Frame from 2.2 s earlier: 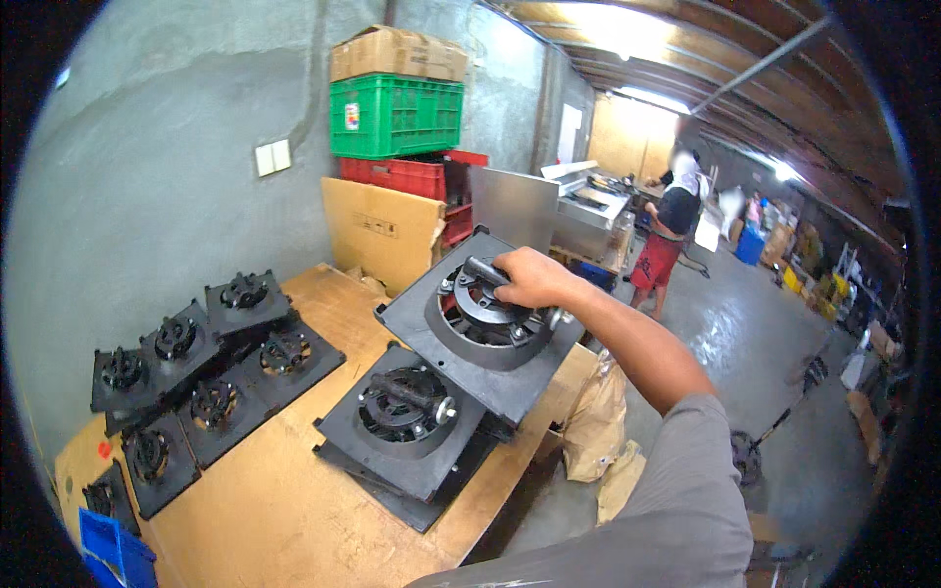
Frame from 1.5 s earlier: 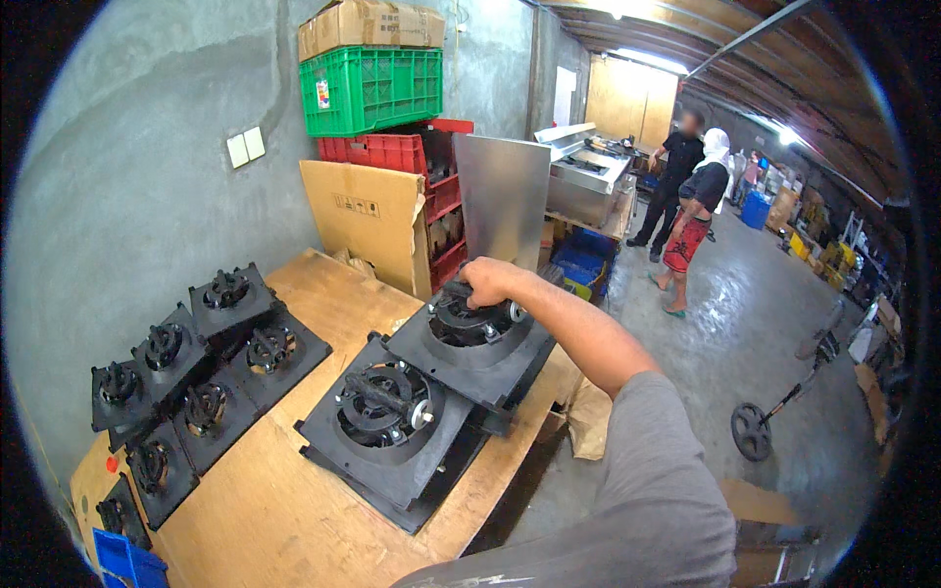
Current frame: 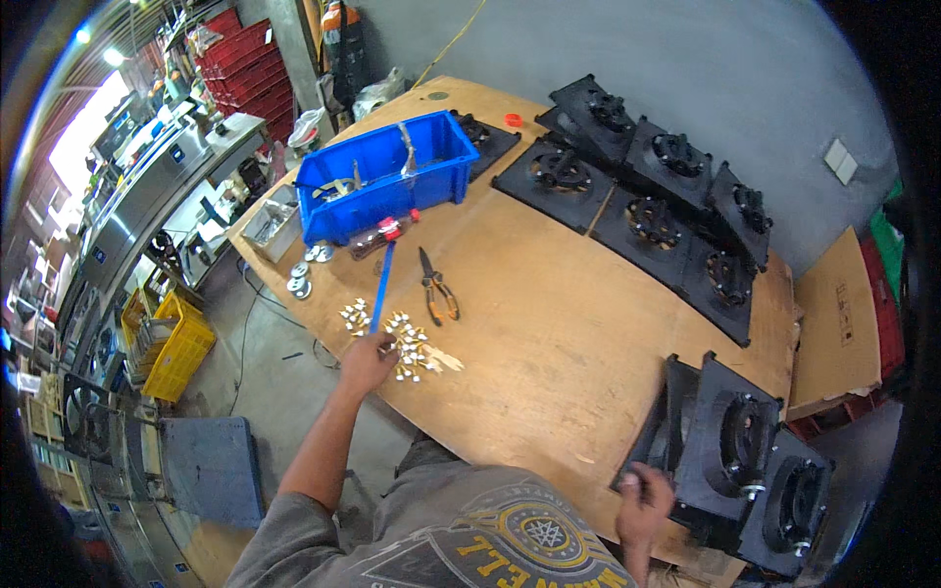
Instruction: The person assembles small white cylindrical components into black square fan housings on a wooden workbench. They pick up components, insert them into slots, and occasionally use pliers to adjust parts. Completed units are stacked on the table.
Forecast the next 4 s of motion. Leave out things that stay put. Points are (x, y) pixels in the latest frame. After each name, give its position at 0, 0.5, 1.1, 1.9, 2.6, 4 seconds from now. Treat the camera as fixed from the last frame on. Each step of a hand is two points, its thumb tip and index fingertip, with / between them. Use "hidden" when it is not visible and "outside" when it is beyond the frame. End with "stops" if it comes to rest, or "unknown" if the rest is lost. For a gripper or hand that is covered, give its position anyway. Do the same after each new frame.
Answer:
black square burner housing: (556, 179) (556, 179) (556, 179) (556, 179) (556, 179) (521, 259)
small brass fitting with white tape: hidden hidden (411, 326) (460, 373) (494, 394) hidden
left hand: (398, 355)/(391, 342) (399, 330)/(401, 318) (409, 331)/(414, 324) (449, 374)/(462, 363) (455, 357)/(459, 347) (521, 296)/(523, 287)
right hand: (630, 479)/(636, 469) (529, 402)/(537, 388) (495, 441)/(508, 437) (449, 382)/(458, 366) (490, 399)/(499, 395) (592, 415)/(596, 416)

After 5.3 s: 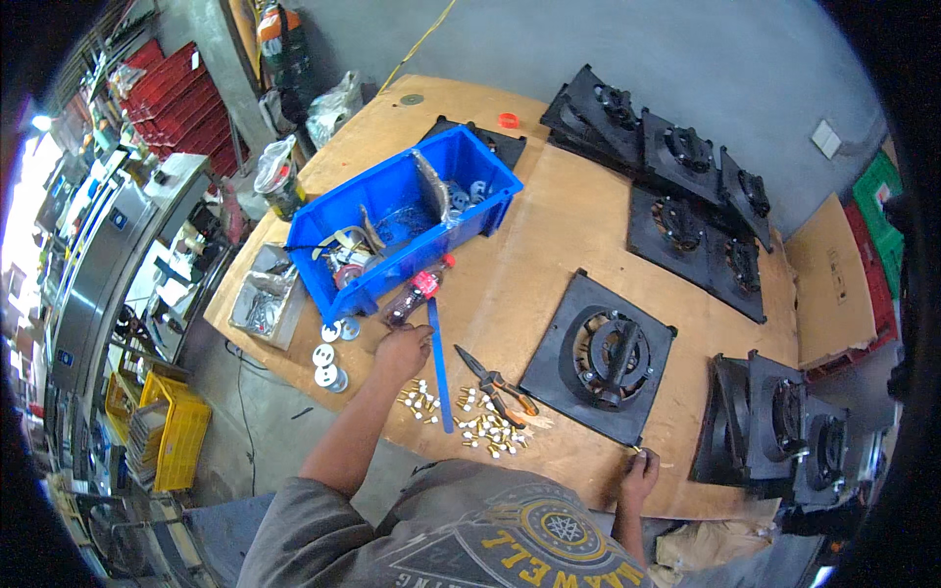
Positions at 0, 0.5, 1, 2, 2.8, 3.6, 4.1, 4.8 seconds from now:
small brass fitting with white tape: (638, 451) (626, 463) (602, 444) (587, 436) (607, 412) (613, 437) (613, 435) (619, 449)
left hand: (426, 347)/(426, 334) (425, 346)/(422, 336) (477, 361)/(475, 345) (583, 404)/(584, 383) (591, 369)/(596, 349) (462, 313)/(458, 291) (447, 315)/(443, 289) (401, 346)/(401, 315)
right hand: (642, 453)/(639, 452) (630, 464)/(627, 463) (604, 445)/(602, 441) (580, 442)/(587, 430) (605, 417)/(609, 412) (612, 441)/(614, 435) (610, 441)/(613, 434) (614, 450)/(617, 444)

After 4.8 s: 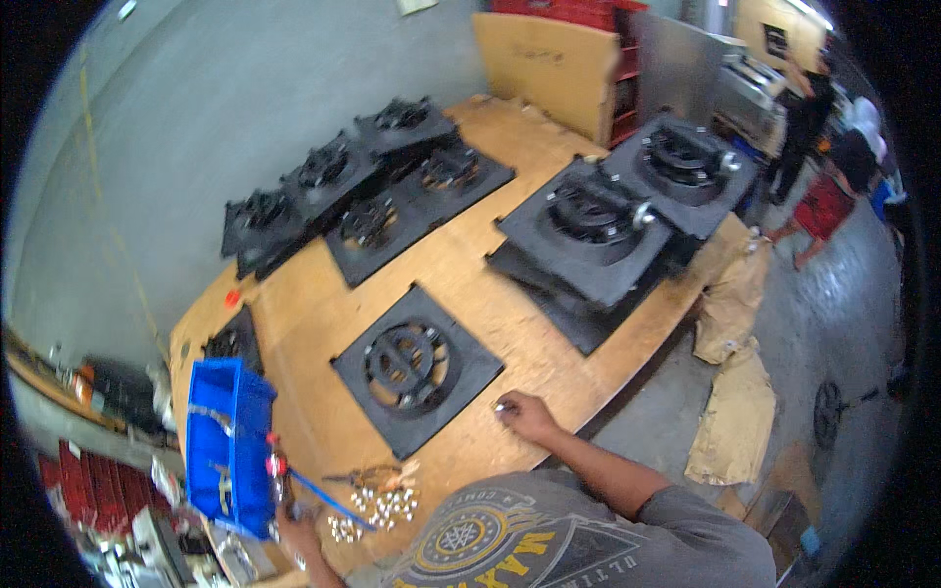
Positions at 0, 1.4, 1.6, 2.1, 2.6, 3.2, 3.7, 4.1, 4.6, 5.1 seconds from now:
small brass fitting with white tape: (500, 407) (427, 407) (427, 405) (426, 404) (425, 406) (418, 401) (427, 396) (433, 395) (437, 395) (441, 396)
left hand: (305, 518)/(284, 504) (416, 412)/(426, 382) (418, 412)/(427, 382) (418, 413)/(425, 381) (418, 409)/(423, 381) (411, 408)/(416, 381) (423, 410)/(430, 381) (429, 405)/(435, 380) (429, 405)/(436, 380) (428, 386)/(434, 376)
right hand: (495, 414)/(495, 406) (430, 416)/(433, 401) (429, 413)/(432, 401) (426, 412)/(431, 403) (426, 411)/(431, 408) (418, 405)/(422, 400) (425, 402)/(427, 390) (434, 401)/(438, 388) (436, 403)/(439, 390) (437, 399)/(440, 396)

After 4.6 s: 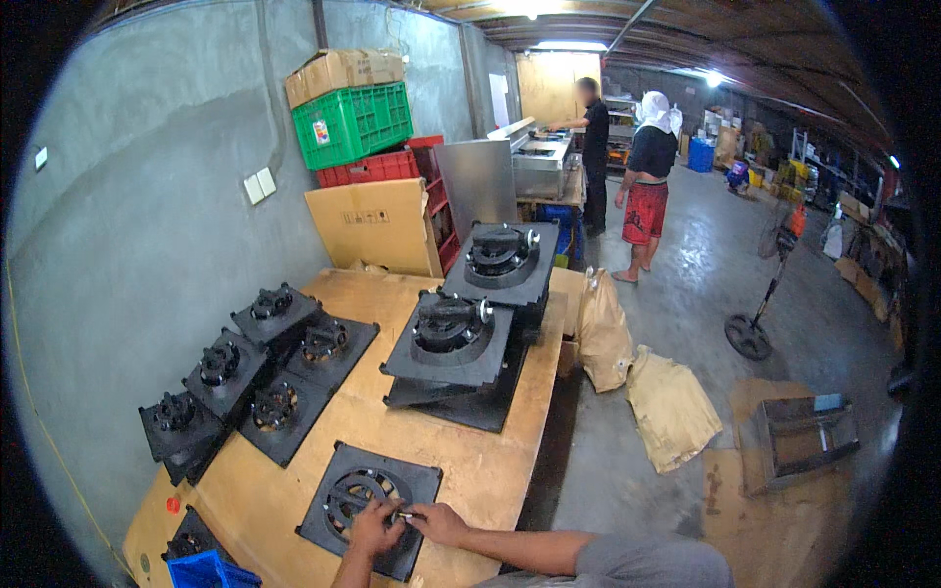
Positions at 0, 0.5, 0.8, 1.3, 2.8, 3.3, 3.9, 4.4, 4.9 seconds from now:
left hand: (403, 524)/(399, 502) (395, 508)/(395, 500) stops

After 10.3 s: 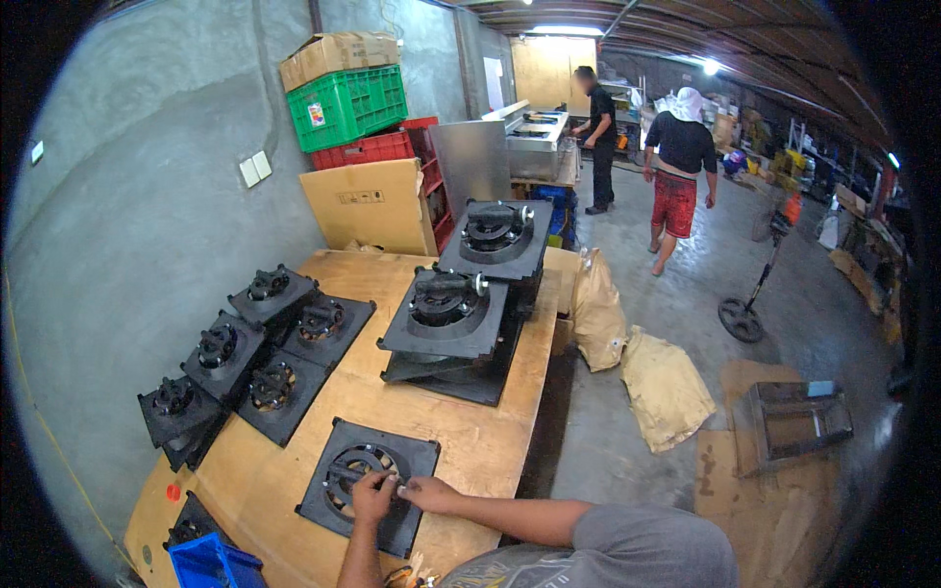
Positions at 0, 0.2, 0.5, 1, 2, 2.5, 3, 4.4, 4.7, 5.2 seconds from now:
left hand: (392, 478)/(391, 473) (393, 478)/(391, 473) (395, 477)/(392, 473) (397, 478)/(395, 473) (388, 479)/(386, 473) (387, 478)/(386, 473) (392, 477)/(387, 474) outside outside outside
right hand: (398, 489)/(407, 495) (398, 489)/(404, 499) (400, 488)/(409, 491) (406, 486)/(408, 498) (398, 493)/(409, 491) (399, 494)/(409, 491) (396, 488)/(403, 500) (471, 537)/(472, 532) stops

